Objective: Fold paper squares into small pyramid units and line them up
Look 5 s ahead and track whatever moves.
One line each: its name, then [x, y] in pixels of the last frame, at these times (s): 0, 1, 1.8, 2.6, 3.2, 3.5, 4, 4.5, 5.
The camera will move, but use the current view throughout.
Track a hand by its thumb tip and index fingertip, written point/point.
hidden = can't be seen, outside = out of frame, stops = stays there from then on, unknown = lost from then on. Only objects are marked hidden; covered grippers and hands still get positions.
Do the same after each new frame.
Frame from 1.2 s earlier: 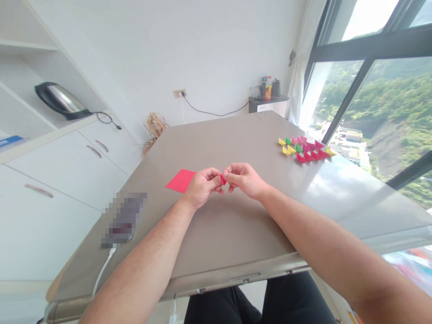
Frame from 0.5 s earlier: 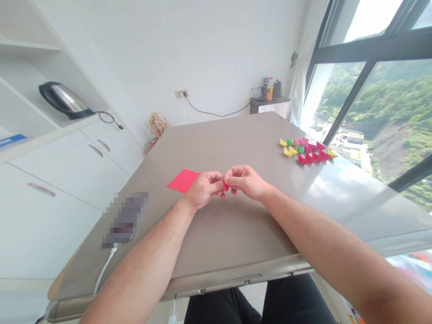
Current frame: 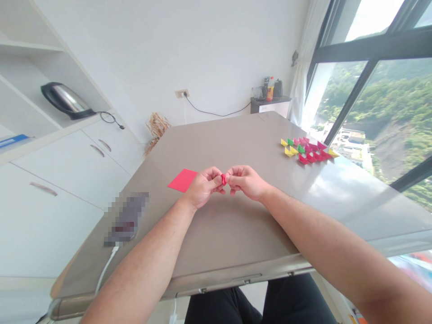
left hand: [225, 176]/[221, 181] [223, 170]/[221, 177] [228, 172]/[223, 178] [226, 172]/[223, 177] [227, 172]/[224, 179] [226, 173]/[224, 176] [225, 176]/[227, 180] [223, 169]/[224, 171] [220, 167]/[219, 170]
right hand: [224, 181]/[227, 183] [219, 172]/[226, 183] [220, 176]/[227, 176] [222, 175]/[228, 176] [223, 176]/[229, 182] [225, 175]/[229, 177] [228, 175]/[229, 177] [232, 174]/[232, 173] [227, 178]/[225, 175]

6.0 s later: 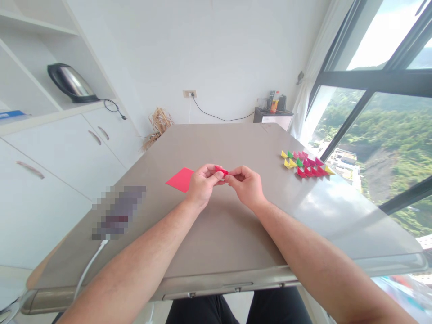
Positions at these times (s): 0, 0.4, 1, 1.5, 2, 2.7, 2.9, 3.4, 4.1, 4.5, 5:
left hand: [225, 171]/[221, 170] [222, 170]/[216, 168] [227, 173]/[222, 168] [225, 174]/[223, 176] [225, 173]/[225, 174] [224, 173]/[224, 177] [225, 173]/[225, 177] [223, 167]/[225, 168] [225, 170]/[226, 167] [227, 175]/[228, 168] [226, 177]/[230, 171]

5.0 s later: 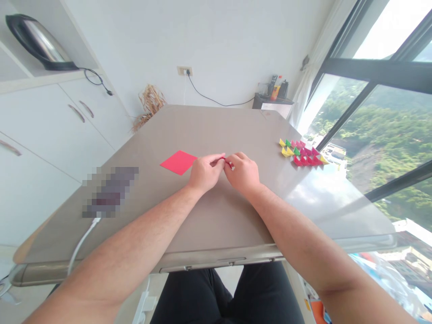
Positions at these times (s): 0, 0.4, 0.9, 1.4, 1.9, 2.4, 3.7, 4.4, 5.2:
small folded red origami unit: [225, 160] [224, 161] [218, 160] [229, 152] [290, 158] [291, 160] stops
left hand: [223, 161]/[226, 155] [222, 159]/[224, 155] [215, 156]/[218, 154] [219, 155]/[220, 155] [226, 164]/[225, 164] [226, 165]/[224, 164] [225, 164]/[223, 164] [231, 181]/[233, 180] [188, 155]/[192, 152]
right hand: [228, 163]/[226, 167] [226, 163]/[225, 169] [226, 166]/[224, 169] [237, 158]/[234, 165] [295, 163]/[291, 166] [296, 165]/[290, 166] [294, 165]/[291, 166] [255, 193]/[253, 196] [209, 168]/[210, 173]

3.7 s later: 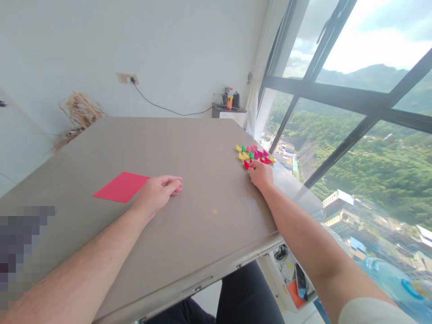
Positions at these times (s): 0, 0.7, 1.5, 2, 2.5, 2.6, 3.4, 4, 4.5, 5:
red paper square: [123, 187] [123, 187] [123, 187] [133, 191] [134, 186] [132, 188] [175, 179] [180, 185] [169, 176] [178, 169]
left hand: [182, 181]/[182, 181] [191, 198]/[194, 195] [136, 179]/[142, 174] [142, 193]/[127, 186] unknown
right hand: [252, 168]/[249, 170] [218, 204]/[217, 207] [164, 189]/[167, 194] [144, 192]/[151, 184] [146, 190]/[149, 183] [148, 188]/[148, 184] [187, 173]/[189, 173] [190, 174]/[192, 173] [181, 186]/[180, 179] [187, 171]/[190, 174]

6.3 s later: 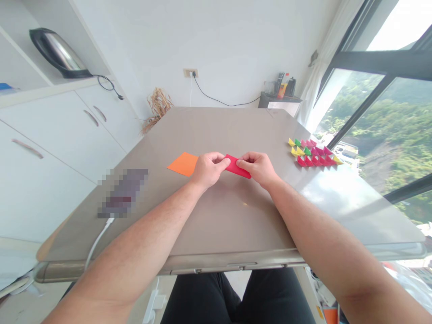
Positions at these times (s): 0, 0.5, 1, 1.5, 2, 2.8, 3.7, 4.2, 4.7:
red paper square: [236, 167] [236, 166] [236, 166] [238, 171] [238, 175] [240, 172] [238, 169] [234, 168] [235, 181]
left hand: [230, 160]/[228, 165] [230, 160]/[228, 165] [230, 160]/[228, 165] [231, 163]/[228, 169] [233, 162]/[231, 166] [231, 157]/[230, 162] [234, 161]/[228, 165] [229, 163]/[225, 166] [235, 169]/[229, 174]
right hand: [238, 163]/[239, 166] [237, 163]/[240, 167] [238, 162]/[241, 167] [237, 165]/[239, 169] [238, 161]/[240, 165] [241, 156]/[245, 162] [240, 155]/[247, 160] [237, 156]/[240, 160] [232, 165]/[235, 168]

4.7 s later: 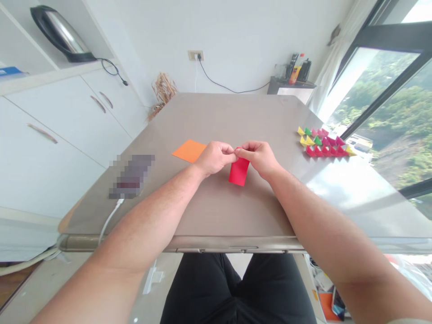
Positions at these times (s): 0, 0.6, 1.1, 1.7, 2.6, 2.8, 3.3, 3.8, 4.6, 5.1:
red paper square: [240, 168] [247, 158] [248, 155] [240, 158] [241, 166] [242, 169] stops
left hand: [239, 157]/[233, 162] [236, 161]/[234, 164] [234, 159]/[233, 163] [235, 154]/[233, 159] [232, 161]/[239, 157] [232, 167]/[242, 167] [232, 167]/[238, 170] [232, 166]/[240, 168] stops
right hand: [237, 152]/[239, 155] [251, 143]/[254, 146] [255, 140]/[258, 143] [244, 148]/[246, 144] [246, 158]/[248, 159] [246, 161]/[245, 163] [247, 163]/[244, 164] [248, 164]/[244, 166] [251, 168]/[242, 171] [252, 167]/[243, 171]

